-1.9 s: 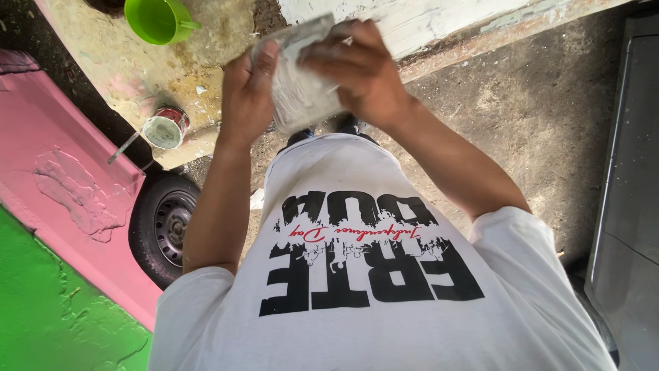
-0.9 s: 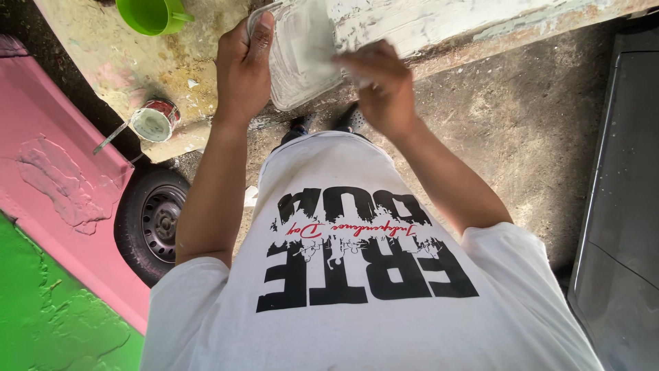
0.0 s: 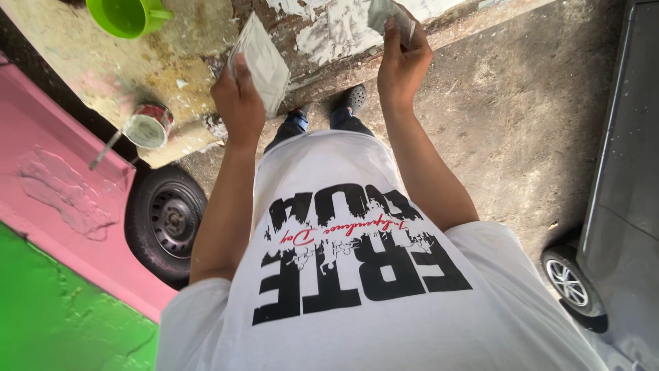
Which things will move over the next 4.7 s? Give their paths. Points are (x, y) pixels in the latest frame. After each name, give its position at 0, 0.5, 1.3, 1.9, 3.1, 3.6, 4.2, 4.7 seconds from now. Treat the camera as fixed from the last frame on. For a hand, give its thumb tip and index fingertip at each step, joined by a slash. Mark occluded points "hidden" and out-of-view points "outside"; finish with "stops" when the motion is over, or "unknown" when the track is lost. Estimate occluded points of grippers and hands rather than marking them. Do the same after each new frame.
square clear plastic tray smeared with putty: (261, 64) (274, 84) (273, 81) (273, 81) (280, 78) (282, 77) (287, 73) (283, 70)
small flat putty scraper: (386, 16) (366, 21) (324, 46) (319, 44) (322, 63) (332, 54) (332, 58) (342, 29)
left hand: (241, 61)/(250, 66) (244, 69)/(251, 88) (238, 67)/(245, 90) (236, 66)/(244, 89) (244, 61)/(248, 86) (246, 60)/(250, 85) (246, 58)/(257, 74) (244, 58)/(251, 79)
right hand: (384, 24)/(378, 25) (366, 45)/(357, 26) (335, 56)/(327, 38) (332, 52)/(328, 36) (342, 72)/(331, 59) (335, 75)/(331, 59) (339, 75)/(334, 60) (355, 54)/(349, 43)

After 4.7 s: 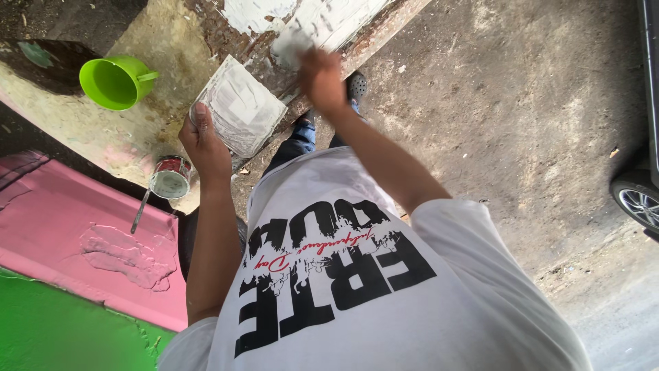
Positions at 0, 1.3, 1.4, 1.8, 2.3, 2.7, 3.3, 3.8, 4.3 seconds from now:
square clear plastic tray smeared with putty: (241, 105) (235, 107) (233, 107) (228, 105) (222, 104) (222, 94) (234, 90) (224, 93) (222, 87)
small flat putty scraper: (295, 47) hidden hidden hidden (283, 75) (335, 23) outside outside (325, 27)
left hand: (200, 106)/(215, 121) (191, 107)/(208, 125) (192, 108)/(210, 124) (188, 108)/(207, 109) (181, 106)/(199, 103) (179, 103)/(198, 97) (192, 105)/(213, 101) (182, 113)/(198, 102) (188, 109)/(201, 95)
right hand: (314, 67)/(305, 58) (296, 94)/(281, 83) (325, 61)/(315, 50) (283, 111)/(275, 106) (301, 75)/(296, 71) (341, 23)/(335, 22) (284, 101)/(280, 98) outside (324, 34)/(323, 26)

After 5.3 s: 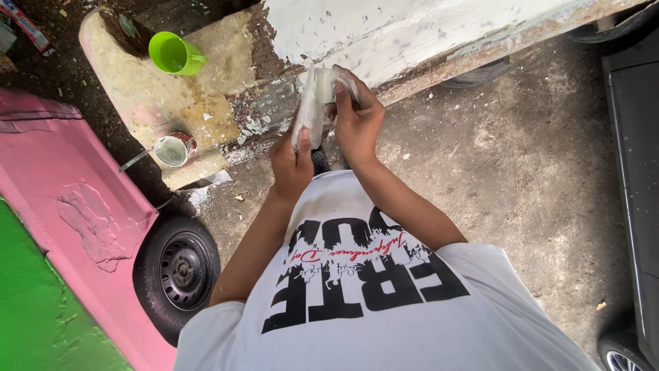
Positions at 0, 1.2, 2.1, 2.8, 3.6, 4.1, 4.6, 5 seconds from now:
square clear plastic tray smeared with putty: (310, 105) (282, 119) (293, 119) (292, 121) (291, 114) (293, 118) (293, 117) (285, 113)
small flat putty scraper: (329, 86) (296, 109) (309, 97) (308, 117) (307, 136) (318, 120) (312, 142) (339, 110)
left hand: (305, 132)/(304, 113) (246, 101)/(261, 118) (262, 97)/(275, 110) (265, 99)/(268, 121) (261, 90)/(276, 106) (263, 98)/(273, 120) (263, 93)/(278, 106) (247, 94)/(263, 106)
right hand: (340, 84)/(338, 69) (322, 119)/(295, 123) (331, 96)/(306, 105) (341, 101)/(315, 108) (332, 137)/(307, 132) (324, 116)/(316, 113) (334, 136)/(311, 135) (349, 106)/(343, 98)

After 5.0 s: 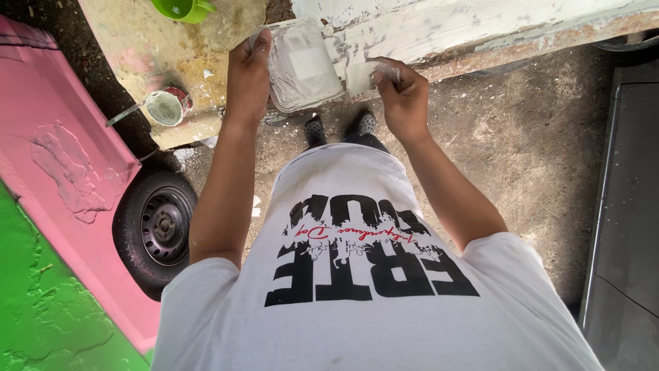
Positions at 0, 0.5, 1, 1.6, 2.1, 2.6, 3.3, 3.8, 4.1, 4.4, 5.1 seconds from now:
square clear plastic tray smeared with putty: (302, 66) (297, 44) (257, 54) (274, 54) (279, 51) (278, 52) (278, 53) (277, 53) (280, 55) (292, 64) (303, 74)
small flat putty scraper: (361, 77) (329, 92) (392, 78) (343, 71) (310, 80) (312, 70) (360, 48) (324, 57) (340, 50) (358, 43) (381, 59)
left hand: (265, 32)/(277, 52) (254, 34)/(276, 43) (224, 65)/(237, 59) (239, 61)/(250, 56) (243, 57)/(256, 53) (241, 59)/(252, 58) (240, 61)/(254, 58) (239, 61)/(249, 59) (243, 63)/(255, 60) (251, 63)/(264, 62) (262, 60)/(271, 79)
right hand: (373, 76)/(370, 66) (344, 93)/(341, 82) (394, 84)/(395, 97) (346, 82)/(348, 62) (321, 92)/(321, 69) (314, 84)/(310, 69) (369, 57)/(368, 43) (334, 68)/(328, 49) (441, 30)/(442, 28) (364, 62)/(362, 52) (457, 64)/(452, 61)

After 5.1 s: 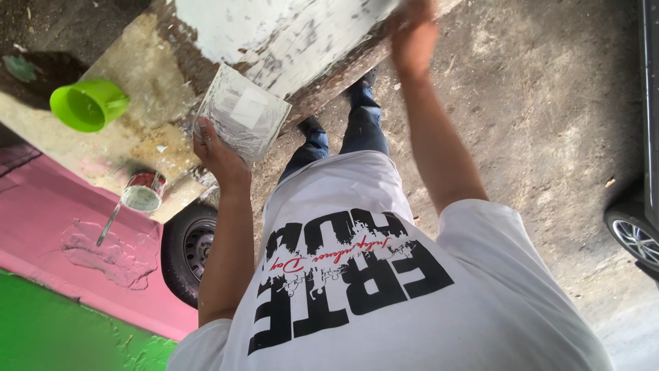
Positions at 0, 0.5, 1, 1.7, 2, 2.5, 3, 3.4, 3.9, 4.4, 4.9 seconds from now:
square clear plastic tray smeared with putty: (243, 111) (239, 113) (209, 125) (229, 193) (206, 206) (185, 186) (181, 184) (177, 187) (164, 198) (150, 220) (226, 148)
small flat putty scraper: (318, 51) (339, 56) (349, 40) (238, 121) (163, 175) (166, 157) (175, 156) (173, 154) (160, 153) (182, 175) (243, 98)
left hand: (199, 120)/(216, 131) (195, 119)/(208, 114) (196, 141)/(201, 131) (214, 208)/(213, 198) (200, 221)/(200, 215) (184, 196)/(188, 186) (179, 191)/(185, 181) (175, 195)/(182, 183) (162, 204)/(166, 191) (142, 216)/(147, 206) (226, 161)/(223, 153)
right hand: (398, 18)/(390, 19) (354, 64)/(344, 52) (359, 40)/(358, 39) (251, 109)/(243, 98) (185, 149)/(170, 156) (186, 146)/(177, 151) (185, 144)/(181, 152) (175, 137)/(170, 143) (173, 135)/(164, 135) (208, 150)/(192, 162) (259, 103)/(257, 95)

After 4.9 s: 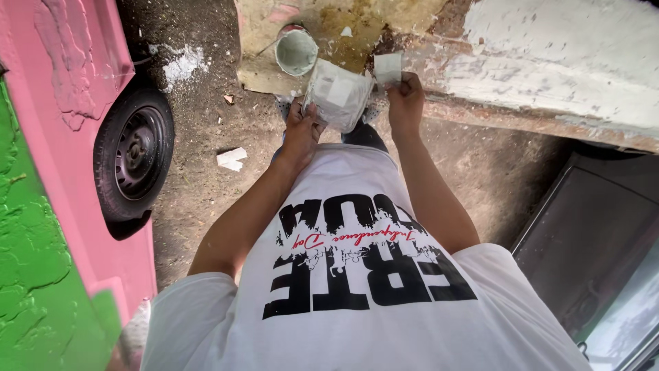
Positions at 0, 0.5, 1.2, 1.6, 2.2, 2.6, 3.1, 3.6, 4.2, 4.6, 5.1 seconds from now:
small flat putty scraper: (388, 68) (379, 70) (398, 88) stops
small red putty can: (295, 49) (295, 49) (292, 57) (307, 61) (306, 57) (315, 57) (320, 59) (318, 66) (318, 68) (316, 74) (320, 74)
thin metal stirring knife: (267, 47) (267, 47) (318, 62) (347, 71) (367, 105) (384, 93) (368, 74) (361, 90) (354, 106) (360, 103) (372, 82)
left hand: (313, 103)/(312, 93) (312, 92)/(305, 86) (310, 73)/(297, 41) (313, 83)/(304, 40) (306, 77)/(314, 45) (304, 80)/(328, 49) (311, 85)/(333, 51) (312, 87)/(332, 61) (308, 86)/(330, 65) (312, 87)/(334, 66) (312, 93)/(343, 63)
right hand: (387, 83)/(392, 75) (372, 86)/(378, 83) (293, 76)/(285, 44) (349, 75)/(347, 70) (358, 102)/(350, 96) (368, 90)/(368, 83) (384, 92)/(363, 62) (349, 128)/(339, 97) (350, 123)/(332, 100) (352, 106)/(333, 92) (364, 82)/(356, 89)

